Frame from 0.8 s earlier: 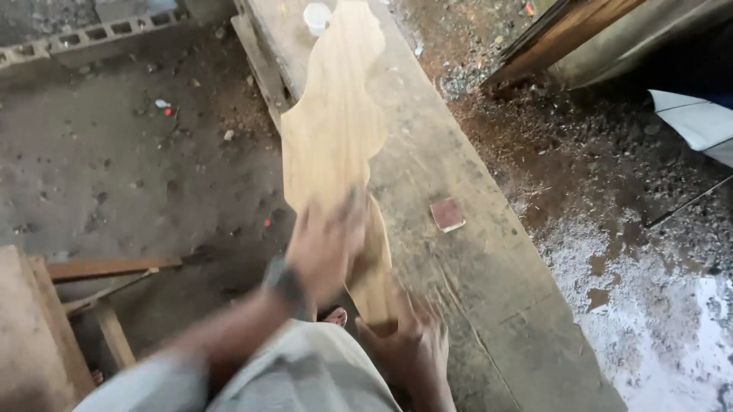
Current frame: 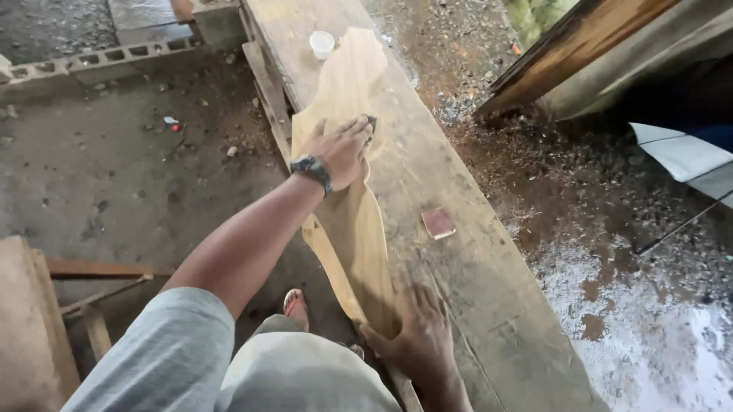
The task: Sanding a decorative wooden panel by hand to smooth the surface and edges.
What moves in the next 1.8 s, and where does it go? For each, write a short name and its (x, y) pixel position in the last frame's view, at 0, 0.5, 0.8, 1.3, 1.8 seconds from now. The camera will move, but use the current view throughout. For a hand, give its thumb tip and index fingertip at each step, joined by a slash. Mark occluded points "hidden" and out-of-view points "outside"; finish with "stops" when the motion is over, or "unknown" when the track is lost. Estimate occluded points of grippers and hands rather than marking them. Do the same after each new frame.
curved light wooden panel: (340, 166) (334, 202) (342, 194) (354, 202) (360, 210)
small dark sandpaper piece: (368, 124) (369, 279) (377, 218) (380, 228) (385, 239)
left hand: (360, 146)/(371, 124) (373, 310)/(373, 281) (389, 254)/(384, 225) (386, 263)/(383, 234) (381, 274)/(390, 232)
right hand: (358, 326)/(395, 268) (371, 363)/(391, 307) (379, 343)/(403, 289) (385, 341)/(406, 299) (386, 346)/(404, 299)

